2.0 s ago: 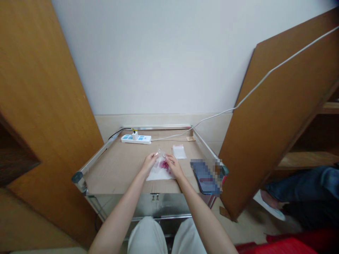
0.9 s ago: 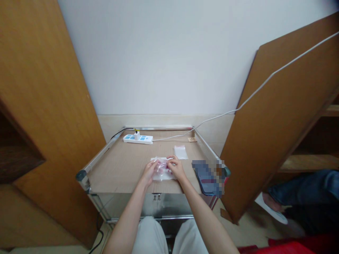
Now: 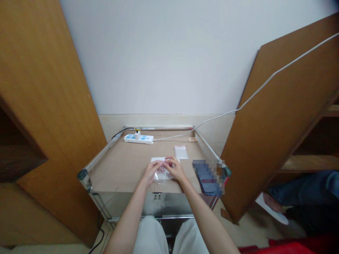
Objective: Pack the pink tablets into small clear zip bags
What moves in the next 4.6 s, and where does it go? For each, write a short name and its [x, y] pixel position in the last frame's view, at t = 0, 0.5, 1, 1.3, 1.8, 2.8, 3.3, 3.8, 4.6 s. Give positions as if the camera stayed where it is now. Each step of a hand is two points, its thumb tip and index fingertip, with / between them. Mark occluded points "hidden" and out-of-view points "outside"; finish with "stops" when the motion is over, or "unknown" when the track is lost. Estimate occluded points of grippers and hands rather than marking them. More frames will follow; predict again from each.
small clear zip bag: [162, 173] [162, 171] [163, 172] [164, 174] [163, 176] [164, 173] [163, 167] [164, 165] [178, 152]
left hand: [162, 163]/[164, 163] [159, 161]/[160, 162] [158, 161]/[159, 163] [162, 164]/[163, 164] [162, 165]/[162, 165] [160, 163]/[160, 163] [157, 159]/[159, 159] [155, 159]/[156, 158] [155, 160]/[155, 159]
right hand: [165, 164]/[164, 164] [168, 161]/[166, 163] [168, 161]/[166, 164] [167, 162]/[165, 164] [165, 166]/[164, 165] [167, 162]/[165, 163] [170, 160]/[168, 156] [172, 159]/[168, 162] [181, 150]/[181, 146]

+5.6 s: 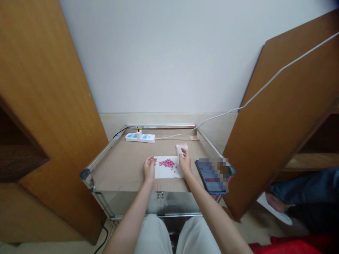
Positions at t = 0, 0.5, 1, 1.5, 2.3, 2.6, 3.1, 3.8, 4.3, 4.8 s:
small clear zip bag: [182, 150] [183, 150] [183, 150] [183, 150] [183, 150] [183, 150] [182, 149] [182, 149] [173, 144] [166, 152]
right hand: [182, 155]/[181, 149] [180, 159]/[177, 155] [180, 160]/[177, 156] [181, 158]/[179, 154] [183, 147]/[185, 142] [184, 148]/[184, 143] [187, 146]/[184, 145] [187, 143]/[186, 142] [182, 141]/[182, 142] [173, 153]/[175, 153]

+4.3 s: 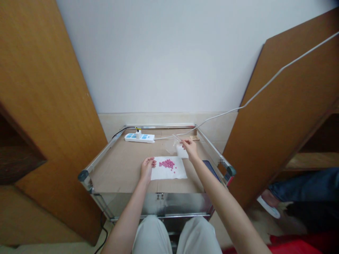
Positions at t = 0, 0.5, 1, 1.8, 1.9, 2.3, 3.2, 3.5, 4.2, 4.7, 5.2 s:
small clear zip bag: [173, 145] [166, 153] [159, 161] [155, 160] [156, 160] [158, 161] [159, 163] [159, 164] stops
left hand: [153, 160]/[153, 159] [151, 157]/[153, 158] [154, 160]/[150, 156] [160, 161]/[159, 161] [160, 160]/[160, 161] [162, 162]/[162, 162] [162, 163]/[161, 165] [158, 162]/[157, 164] [159, 162]/[159, 163] [162, 164]/[163, 165] [161, 170]/[163, 157]
right hand: [182, 141]/[182, 142] [173, 154]/[175, 154] [167, 160]/[168, 158] [163, 165]/[161, 163] [163, 165]/[161, 164] [163, 163]/[162, 165] [164, 165]/[164, 167] [166, 164]/[166, 167] [166, 164]/[165, 164] [165, 165]/[161, 162] [162, 165]/[162, 159]

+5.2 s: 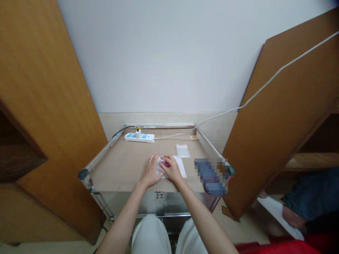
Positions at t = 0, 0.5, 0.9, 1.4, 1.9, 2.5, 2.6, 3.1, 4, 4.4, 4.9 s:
right hand: [161, 165]/[161, 158] [163, 164]/[160, 162] [175, 155]/[173, 153] [175, 171]/[174, 171] [162, 163]/[162, 163] [162, 164]/[159, 161] [165, 160]/[162, 159] [178, 165]/[176, 166] [171, 166]/[173, 165] [172, 166]/[173, 165] [164, 162]/[158, 161]

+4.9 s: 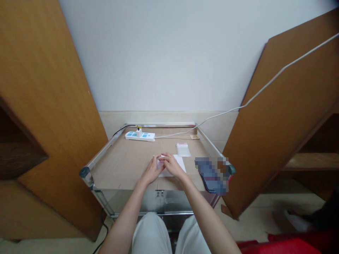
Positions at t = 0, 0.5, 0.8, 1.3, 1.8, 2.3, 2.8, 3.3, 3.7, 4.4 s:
right hand: [165, 161]/[159, 159] [173, 164]/[174, 165] [173, 163]/[173, 164] [167, 157]/[163, 160] [174, 162]/[173, 161] [168, 157]/[168, 157] [166, 160]/[164, 160] [165, 162]/[163, 160] [169, 160]/[166, 158] [172, 160]/[170, 160]

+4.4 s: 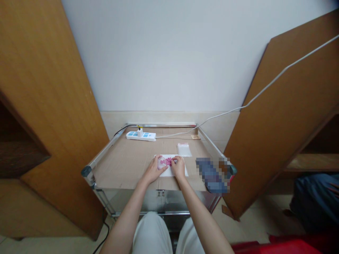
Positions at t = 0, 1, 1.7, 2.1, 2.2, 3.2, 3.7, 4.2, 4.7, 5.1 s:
small clear zip bag: [162, 163] [160, 163] [162, 167] [163, 169] [163, 170] [163, 174] [162, 173] [162, 173] [162, 170] [160, 166]
left hand: [166, 167]/[162, 156] [165, 167]/[161, 157] [160, 161]/[160, 158] [160, 161]/[161, 163] [160, 161]/[161, 162] [162, 165]/[163, 164] [163, 164]/[163, 164] [161, 163]/[161, 163] [159, 161]/[161, 161] [154, 157]/[157, 155]
right hand: [173, 160]/[171, 160] [164, 164]/[166, 162] [168, 160]/[167, 161] [169, 160]/[168, 161] [168, 160]/[168, 161] [164, 164]/[165, 163] [164, 163]/[164, 164] [166, 162]/[166, 163] [167, 161]/[166, 157] [167, 161]/[164, 164]

